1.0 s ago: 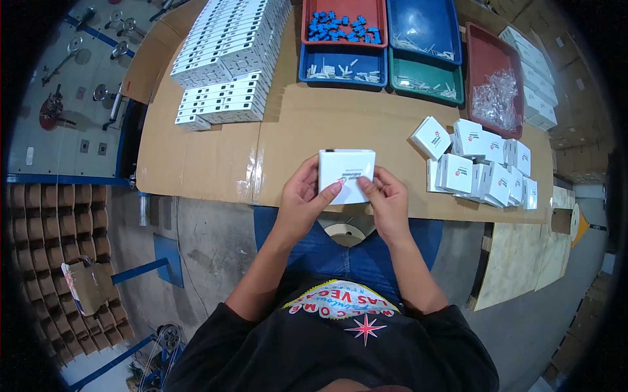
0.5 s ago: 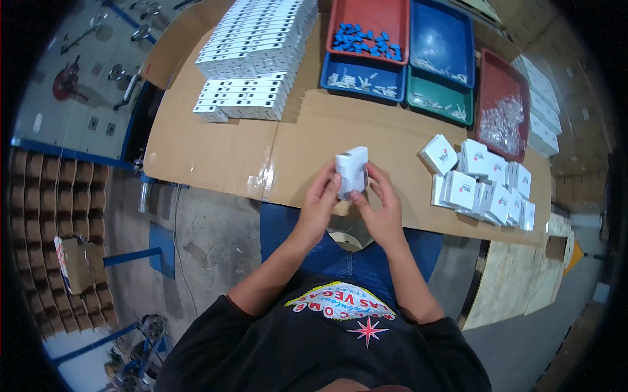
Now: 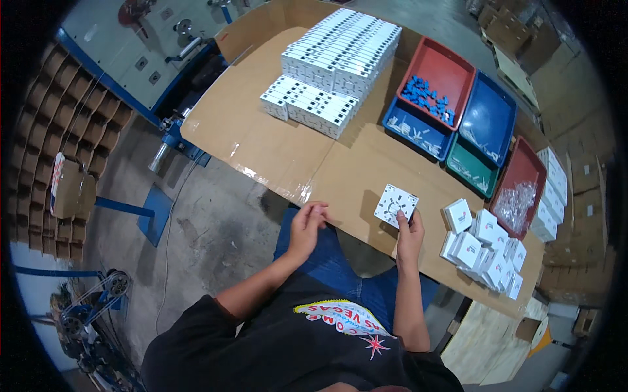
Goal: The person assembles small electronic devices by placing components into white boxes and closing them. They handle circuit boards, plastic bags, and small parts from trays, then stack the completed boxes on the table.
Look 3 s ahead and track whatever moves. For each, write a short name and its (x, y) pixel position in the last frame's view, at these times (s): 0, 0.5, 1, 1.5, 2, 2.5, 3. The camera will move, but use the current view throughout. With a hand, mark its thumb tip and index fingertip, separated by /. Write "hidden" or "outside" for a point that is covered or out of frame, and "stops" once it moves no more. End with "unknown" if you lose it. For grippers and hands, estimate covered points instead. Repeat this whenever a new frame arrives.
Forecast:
small white printed box: (395, 206) (316, 145) (284, 123) (285, 115) stops
left hand: (317, 206)/(328, 206) (293, 200)/(303, 204) (300, 199)/(306, 201) (304, 201)/(307, 204) (299, 200)/(304, 204) (293, 200)/(297, 203) (309, 203)/(311, 205)
right hand: (400, 212)/(399, 208) (323, 154)/(328, 136) (284, 129)/(285, 114) (284, 120)/(287, 105) (284, 127)/(288, 114) (374, 227)/(377, 221) (431, 217)/(442, 203)

